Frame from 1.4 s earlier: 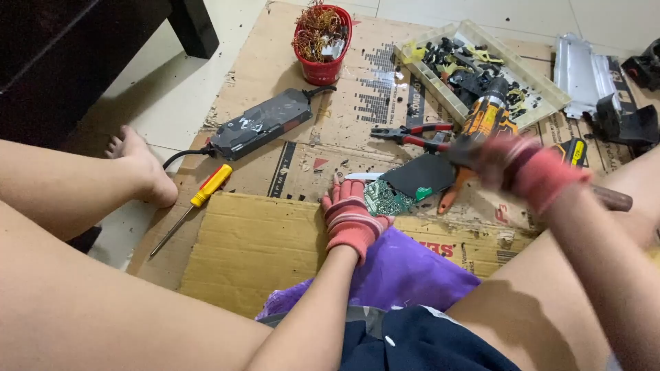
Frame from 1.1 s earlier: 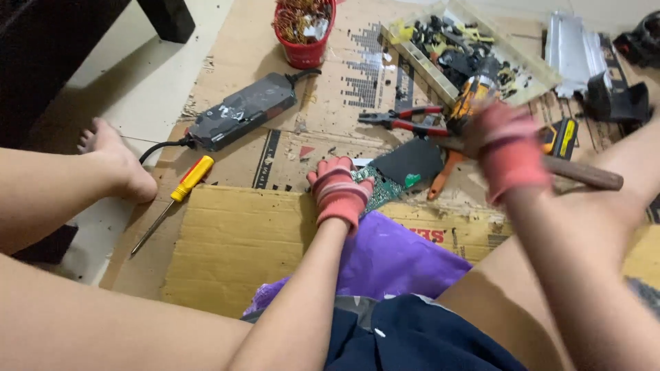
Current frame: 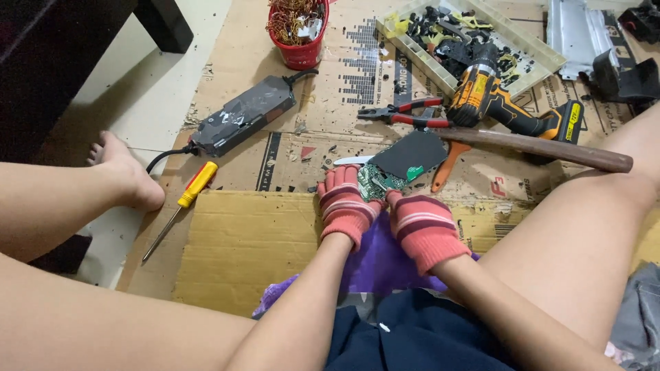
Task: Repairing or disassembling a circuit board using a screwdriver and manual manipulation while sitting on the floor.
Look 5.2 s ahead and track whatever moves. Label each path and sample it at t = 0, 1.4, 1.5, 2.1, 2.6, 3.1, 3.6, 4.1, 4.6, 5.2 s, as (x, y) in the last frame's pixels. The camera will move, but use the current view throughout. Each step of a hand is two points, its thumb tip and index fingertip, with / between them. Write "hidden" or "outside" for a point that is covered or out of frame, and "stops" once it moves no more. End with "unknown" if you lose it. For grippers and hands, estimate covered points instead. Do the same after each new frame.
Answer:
small metal screwdriver: (384, 189) (412, 189) (409, 188) (407, 184) (406, 180) (403, 177) hidden hidden hidden (375, 149)
left hand: (374, 203)/(356, 169) (398, 193)/(370, 159) (398, 193)/(370, 161) (397, 190)/(369, 160) (396, 187)/(369, 159) (395, 187)/(368, 160) (393, 189)/(368, 160) (389, 191)/(365, 159) (395, 187)/(364, 150) (383, 195)/(357, 153)
right hand: (389, 206)/(389, 205) (411, 209)/(410, 200) (410, 208)/(409, 199) (410, 198)/(407, 193) (408, 203)/(409, 192) (403, 194)/(406, 181) (409, 189)/(409, 155) (400, 183)/(395, 161) (405, 178)/(390, 150) (384, 163)/(381, 155)

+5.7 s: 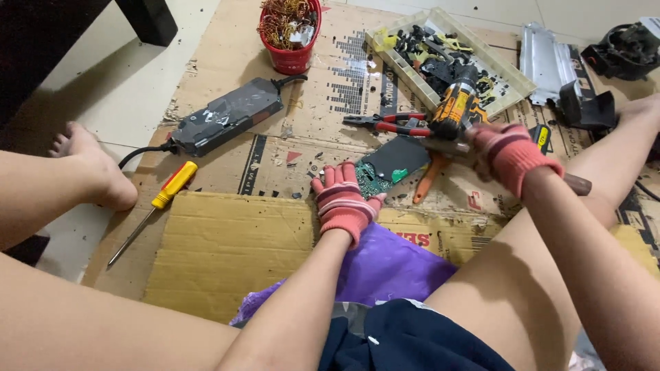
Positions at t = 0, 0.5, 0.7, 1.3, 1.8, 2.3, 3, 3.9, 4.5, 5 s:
small metal screwdriver: (366, 165) (371, 172) (374, 175) hidden hidden hidden (352, 151) (369, 171) (380, 184) (378, 178)
left hand: (381, 199)/(349, 166) (380, 200)/(345, 173) (376, 203)/(346, 174) (354, 194)/(346, 174) (368, 206)/(348, 173) (361, 199)/(348, 175) (374, 205)/(348, 173) (383, 202)/(349, 173) (375, 207)/(349, 175) (374, 206)/(350, 176)
right hand: (469, 135)/(463, 133) (461, 107)/(471, 90) (385, 191)/(374, 178) (370, 185)/(364, 174) (373, 172)/(369, 161) (375, 183)/(374, 171) (364, 168)/(357, 152) (428, 59)/(413, 56) (388, 204)/(384, 191) (388, 191)/(380, 182)

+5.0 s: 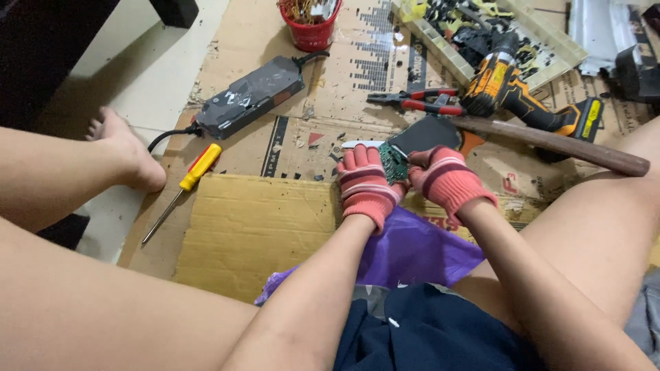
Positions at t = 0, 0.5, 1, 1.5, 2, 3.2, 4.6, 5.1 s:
small metal screwdriver: (404, 157) (403, 139) (402, 120) (390, 123) (381, 125) (417, 176) (412, 173) (413, 169)
left hand: (400, 187)/(374, 155) (390, 171)/(373, 152) (394, 187)/(372, 154) (398, 187)/(373, 156) (400, 187)/(374, 156) (407, 185)/(379, 149) (403, 185)/(377, 148) (402, 185)/(377, 150)
right hand: (414, 171)/(406, 161) (381, 156)/(386, 145) (383, 145)/(406, 133) (392, 146)/(403, 133) (390, 150)/(401, 137) (426, 197)/(419, 185) (411, 186)/(418, 162) (407, 183)/(418, 163)

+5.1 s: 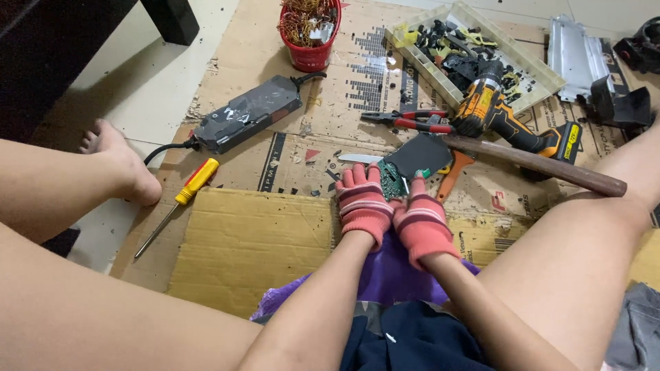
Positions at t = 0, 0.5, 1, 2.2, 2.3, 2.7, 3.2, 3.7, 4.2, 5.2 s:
green circuit board with black cover: (397, 174) (397, 173) (398, 172) (398, 171) (398, 172) (397, 172) (366, 176) (352, 195) (344, 189) (339, 193)
small metal screwdriver: (406, 188) (407, 188) hidden hidden hidden hidden (429, 175) (384, 206) (401, 164) (373, 204)
left hand: (397, 203)/(373, 169) (399, 202)/(372, 168) (395, 202)/(372, 169) (402, 201)/(374, 165) (403, 201)/(374, 165) (403, 198)/(372, 168) (386, 200)/(340, 175) (376, 210)/(329, 197) (360, 208)/(320, 184) (359, 205)/(318, 187)
right hand: (401, 202)/(411, 182) (401, 196)/(407, 184) (400, 199)/(406, 168) (483, 55)/(485, 58) (448, 117)/(447, 107) (498, 91)/(490, 52) (436, 192)/(427, 179) (401, 229)/(393, 212) (404, 189)/(403, 162) (386, 222)/(377, 208)

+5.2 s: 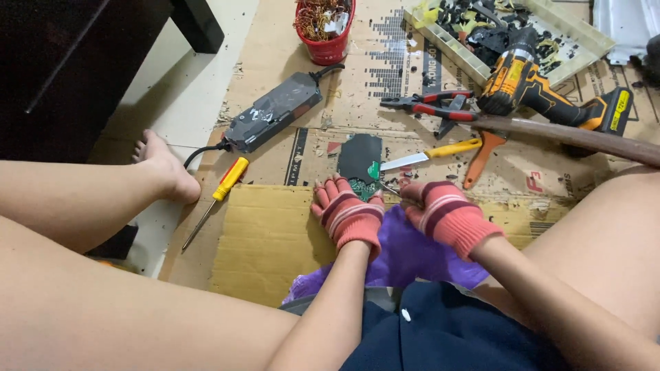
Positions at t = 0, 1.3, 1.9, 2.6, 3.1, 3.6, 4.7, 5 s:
small metal screwdriver: (393, 192) (381, 189) (380, 189) (393, 183) (387, 183) hidden hidden hidden
left hand: (378, 194)/(338, 179) (374, 194)/(338, 175) (374, 196)/(338, 176) (376, 192)/(339, 173) (376, 194)/(340, 173) (374, 194)/(339, 172) (378, 193)/(336, 175) (373, 177)/(346, 158)
right hand: (407, 209)/(398, 196) (387, 196)/(388, 187) (381, 202)/(377, 172) (407, 199)/(394, 166) (394, 192)/(394, 163) (377, 197)/(367, 171) (386, 180)/(379, 166) (399, 181)/(378, 165)

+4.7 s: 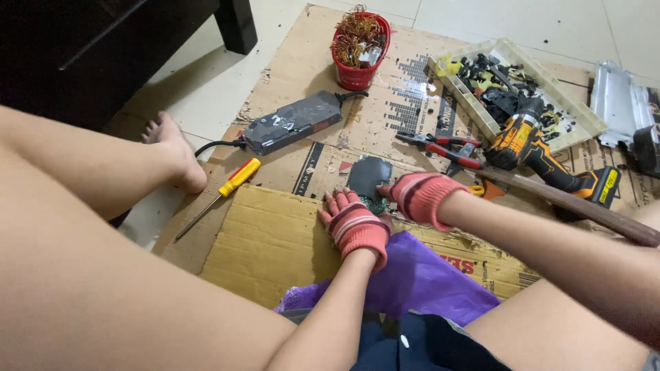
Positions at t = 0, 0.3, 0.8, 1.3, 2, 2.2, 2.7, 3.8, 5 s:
green circuit board with black cover: (365, 202) (375, 201) (378, 204) (378, 205) (379, 204) (379, 204) (377, 204) (377, 206) (387, 204)
left hand: (386, 216)/(348, 191) (385, 200)/(361, 177) (379, 182)/(371, 166) (377, 188)/(369, 178) (370, 175)/(364, 174) (369, 172)/(364, 172) (329, 157)/(329, 158) (375, 179)/(346, 179) (398, 219)/(367, 184)
right hand: (393, 206)/(387, 191) (407, 209)/(388, 190) (412, 202)/(397, 198) (410, 212)/(398, 201) (408, 212)/(393, 192) (409, 213)/(394, 193) (414, 213)/(398, 194) (539, 68)/(536, 77) (411, 215)/(415, 199)

